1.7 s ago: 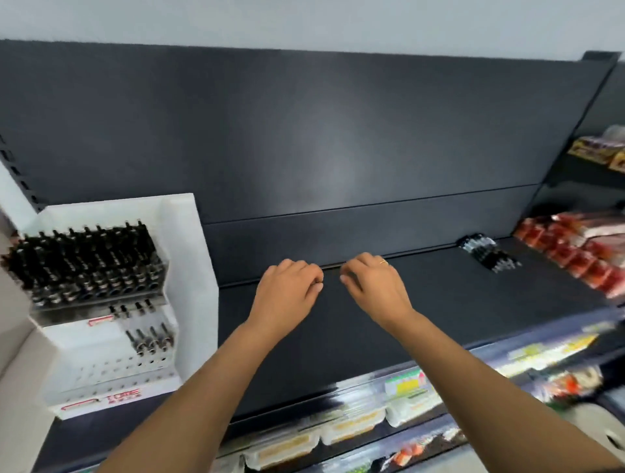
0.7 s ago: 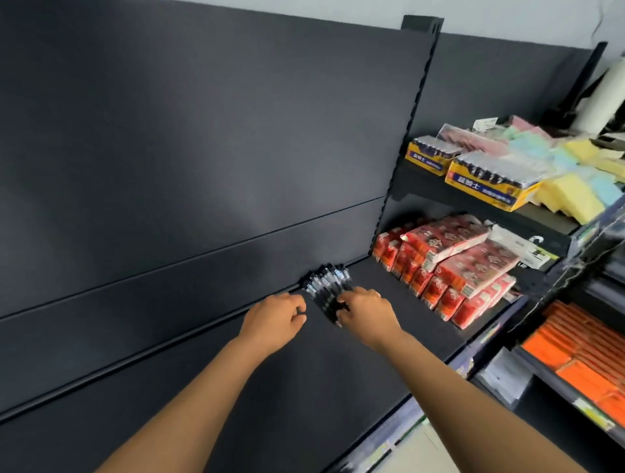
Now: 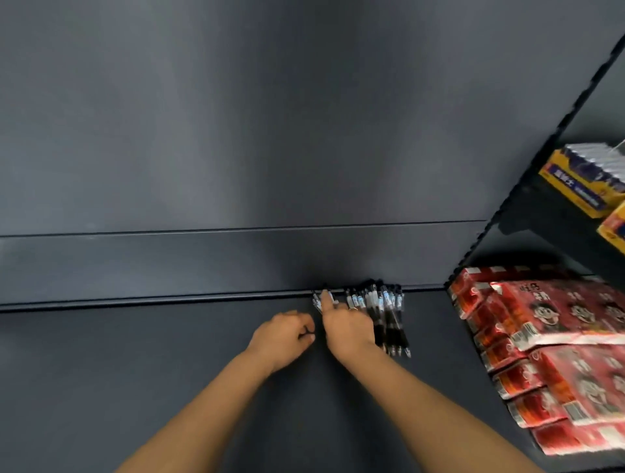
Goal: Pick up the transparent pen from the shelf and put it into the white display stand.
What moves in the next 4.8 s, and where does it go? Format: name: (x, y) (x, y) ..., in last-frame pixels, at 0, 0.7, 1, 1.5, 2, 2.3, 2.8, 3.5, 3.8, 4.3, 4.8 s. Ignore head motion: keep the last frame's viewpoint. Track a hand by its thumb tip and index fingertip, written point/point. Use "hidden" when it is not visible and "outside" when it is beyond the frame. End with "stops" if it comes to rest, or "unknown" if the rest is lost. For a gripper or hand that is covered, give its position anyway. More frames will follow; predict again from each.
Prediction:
bunch of transparent pens: (322, 299) (292, 310) (196, 333) outside outside outside outside outside outside outside outside
left hand: (313, 332)/(314, 327) (294, 293)/(305, 291) (203, 308)/(216, 304) outside outside outside outside outside outside outside outside
right hand: (338, 323)/(328, 285) (293, 319)/(281, 297) (219, 297)/(210, 292) outside outside outside outside outside outside outside outside

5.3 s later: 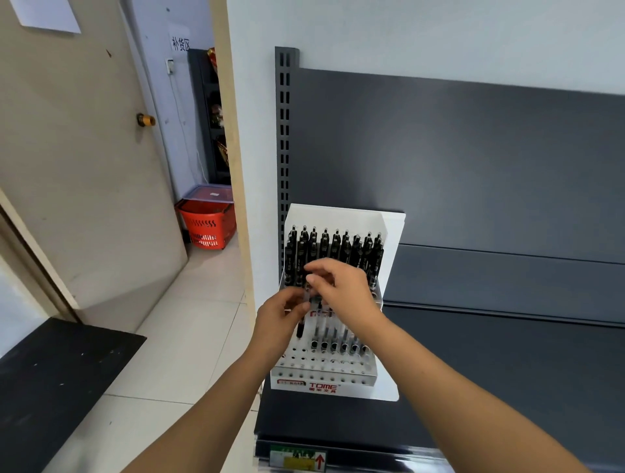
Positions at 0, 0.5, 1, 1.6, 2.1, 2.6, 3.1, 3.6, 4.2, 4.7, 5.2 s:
bunch of transparent pens: (305, 310) (306, 306) (302, 310) (303, 326) hidden hidden hidden hidden hidden hidden hidden
left hand: (307, 301)/(309, 293) (291, 299)/(295, 295) (292, 302)/(297, 299) (291, 311)/(299, 305) (360, 302)/(362, 293) outside outside outside outside outside (619, 323)/(622, 326)
right hand: (308, 275)/(301, 267) (309, 274)/(306, 274) (304, 274)/(301, 276) (303, 295)/(303, 294) (364, 304)/(366, 298) outside outside outside outside outside outside/(611, 329)

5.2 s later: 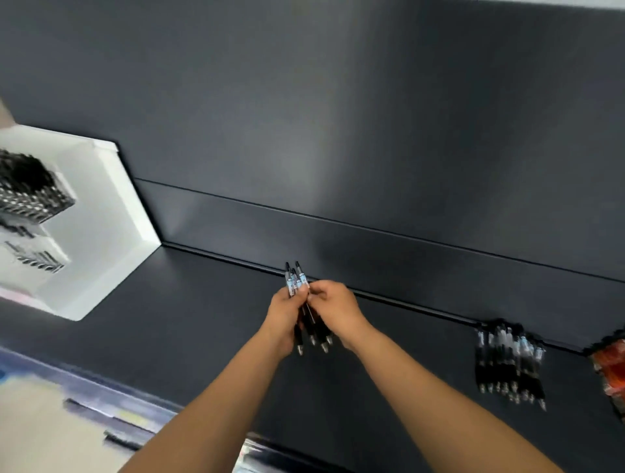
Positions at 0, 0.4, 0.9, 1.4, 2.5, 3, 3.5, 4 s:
bunch of transparent pens: (306, 307) (133, 329) outside outside outside outside outside outside
transparent pen with black grip: hidden (169, 314) outside outside outside outside hidden hidden
left hand: (305, 287)/(317, 291) (136, 302)/(139, 312) outside outside outside outside outside outside
right hand: (310, 296)/(297, 292) (158, 313)/(159, 305) outside outside outside outside outside outside

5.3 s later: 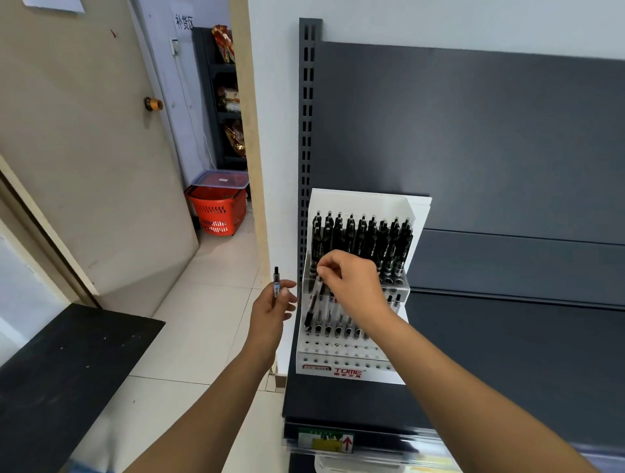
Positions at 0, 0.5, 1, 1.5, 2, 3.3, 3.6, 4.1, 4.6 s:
bunch of transparent pens: (276, 289) (281, 285) (287, 297) (304, 290) (324, 303) hidden hidden hidden hidden
transparent pen with black grip: (313, 303) (312, 310) (308, 321) (307, 325) (307, 325) (307, 325) hidden hidden hidden
left hand: (285, 287)/(296, 283) (281, 285)/(287, 282) (291, 300)/(286, 300) (305, 293)/(307, 285) (306, 289)/(314, 279) (517, 312)/(516, 312) outside outside outside
right hand: (321, 265)/(316, 266) (314, 271)/(310, 270) (305, 289)/(307, 291) (308, 269)/(303, 267) (327, 268)/(322, 265) (548, 327)/(535, 325) outside outside outside

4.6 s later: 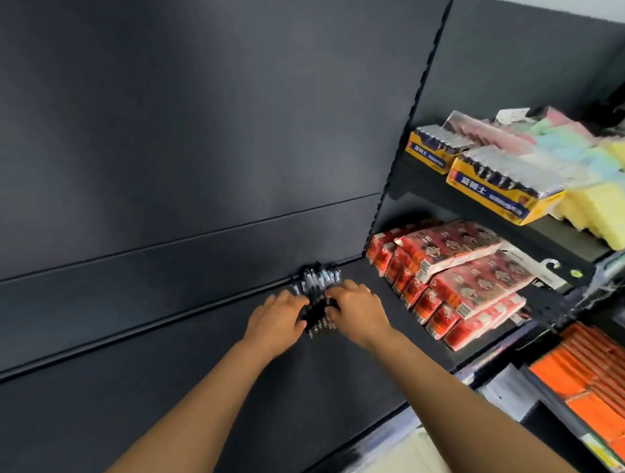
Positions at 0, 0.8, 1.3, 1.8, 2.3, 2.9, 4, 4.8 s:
bunch of transparent pens: hidden (291, 290) (282, 292) (253, 295) (195, 331) hidden hidden hidden
bunch of transparent pens: hidden hidden (306, 284) (275, 290) (237, 313) outside hidden hidden
left hand: (306, 317)/(309, 294) (315, 311)/(295, 295) (295, 314)/(286, 295) (247, 325)/(253, 291) (208, 315)/(210, 320) outside unknown
right hand: (329, 306)/(327, 293) (310, 302)/(310, 298) (306, 303)/(305, 288) (297, 300)/(282, 273) (223, 304)/(222, 312) unknown

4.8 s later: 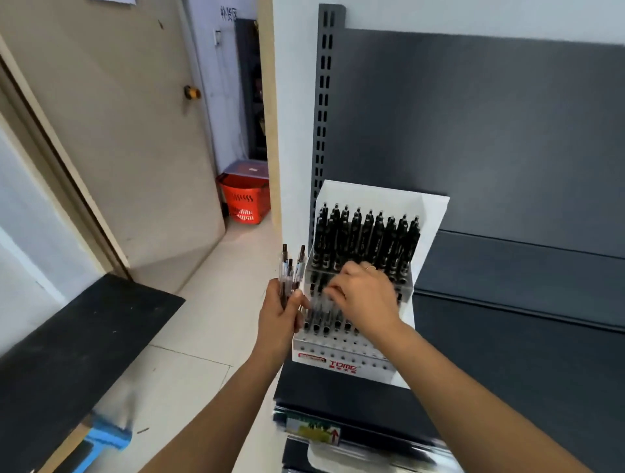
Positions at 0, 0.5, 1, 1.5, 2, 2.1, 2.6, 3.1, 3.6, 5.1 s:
bunch of transparent pens: (290, 277) (314, 277) (323, 283) (308, 298) (338, 292) (346, 290) (335, 293) (337, 296) (364, 296) hidden
transparent pen with black grip: hidden (331, 279) (349, 309) (343, 319) hidden hidden hidden hidden hidden hidden
transparent pen with black grip: hidden hidden hidden hidden (354, 302) (359, 300) (355, 312) (353, 319) hidden hidden
left hand: (298, 288)/(297, 291) (324, 290)/(328, 290) (331, 294)/(336, 286) (317, 305)/(320, 304) (348, 305)/(352, 307) (355, 305)/(358, 305) (343, 303)/(342, 304) (337, 308)/(342, 307) (360, 306)/(364, 297) (420, 294)/(418, 288)
right hand: (322, 289)/(329, 288) (339, 251)/(340, 256) (354, 273)/(356, 279) (340, 285)/(346, 284) (357, 279)/(357, 277) (365, 277)/(363, 281) (358, 284)/(355, 283) (355, 299)/(359, 297) (365, 270)/(360, 270) (431, 295)/(423, 291)

